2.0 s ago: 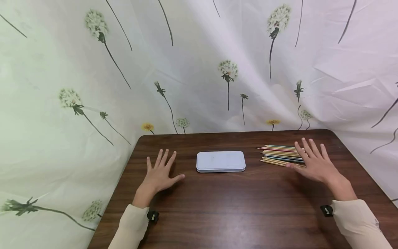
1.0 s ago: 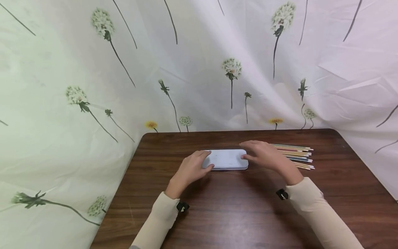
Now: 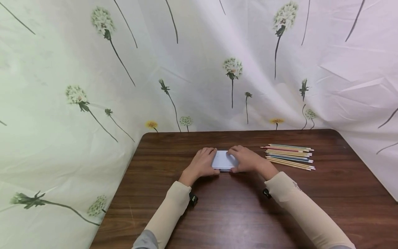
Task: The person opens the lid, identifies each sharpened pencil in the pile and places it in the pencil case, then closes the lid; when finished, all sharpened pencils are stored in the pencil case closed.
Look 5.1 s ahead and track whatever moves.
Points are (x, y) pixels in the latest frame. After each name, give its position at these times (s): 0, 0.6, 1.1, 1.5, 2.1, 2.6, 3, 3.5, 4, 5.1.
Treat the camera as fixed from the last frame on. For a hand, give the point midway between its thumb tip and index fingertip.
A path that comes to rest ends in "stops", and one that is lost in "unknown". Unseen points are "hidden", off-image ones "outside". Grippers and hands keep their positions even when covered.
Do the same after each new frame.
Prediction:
light blue pencil case: (225, 160) (224, 161) (224, 160) (224, 152) stops
left hand: (210, 159) (210, 159) (200, 156) stops
right hand: (220, 162) (221, 161) (221, 155) (236, 133) (237, 135) (255, 133) (276, 142) (287, 164) stops

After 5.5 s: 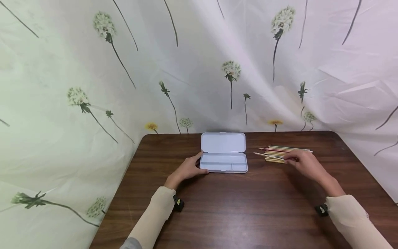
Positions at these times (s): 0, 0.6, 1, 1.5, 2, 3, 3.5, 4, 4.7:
yellow pencil: (276, 158) (233, 150) (225, 156) (226, 161) (225, 162) hidden hidden hidden hidden
right hand: (275, 160) (235, 149) (223, 155) (223, 159) (225, 158) (277, 146) (288, 155) (292, 158) (296, 162)

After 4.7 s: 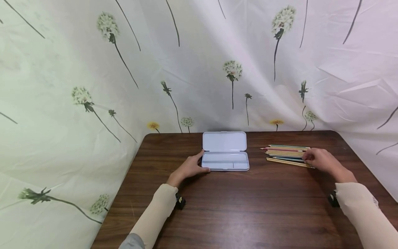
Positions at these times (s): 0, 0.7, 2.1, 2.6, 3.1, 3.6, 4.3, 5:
teal pencil: (290, 158) (290, 156) (234, 143) (224, 151) (226, 157) stops
right hand: (297, 161) (296, 158) (238, 142) (227, 149) (227, 157) (227, 158) (239, 147) (269, 144)

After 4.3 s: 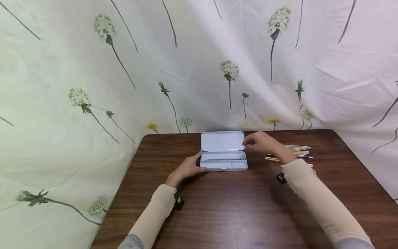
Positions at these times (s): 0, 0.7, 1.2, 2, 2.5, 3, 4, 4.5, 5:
yellow pencil: hidden (286, 154) (286, 154) (285, 154) (285, 154) (286, 154) (276, 142) (259, 138) (236, 139)
right hand: (237, 147) (267, 143) (282, 147) (285, 154) (285, 156) (285, 156) (274, 143) (258, 139) (236, 139)

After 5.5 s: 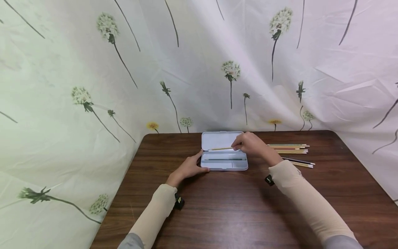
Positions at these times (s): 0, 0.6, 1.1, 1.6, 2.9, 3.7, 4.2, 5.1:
yellow pencil: (225, 149) (225, 157) stops
yellow pencil: (288, 152) (288, 152) (288, 152) (288, 152) (288, 152) (285, 155) (286, 152) (254, 141)
right hand: (225, 148) (223, 156) (224, 157) (234, 147) (288, 150) (288, 157) (286, 153) (259, 142)

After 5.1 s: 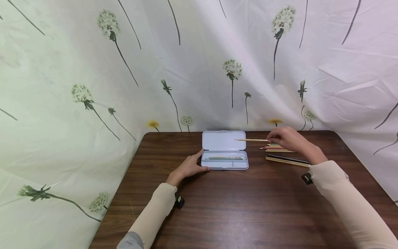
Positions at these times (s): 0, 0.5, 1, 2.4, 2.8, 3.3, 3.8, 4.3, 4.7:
yellow pencil: (256, 140) (234, 142) (224, 152) (225, 156) stops
right hand: (260, 141) (238, 142) (227, 150) (227, 155) (235, 146) (259, 138) (276, 141) (280, 148) (280, 148)

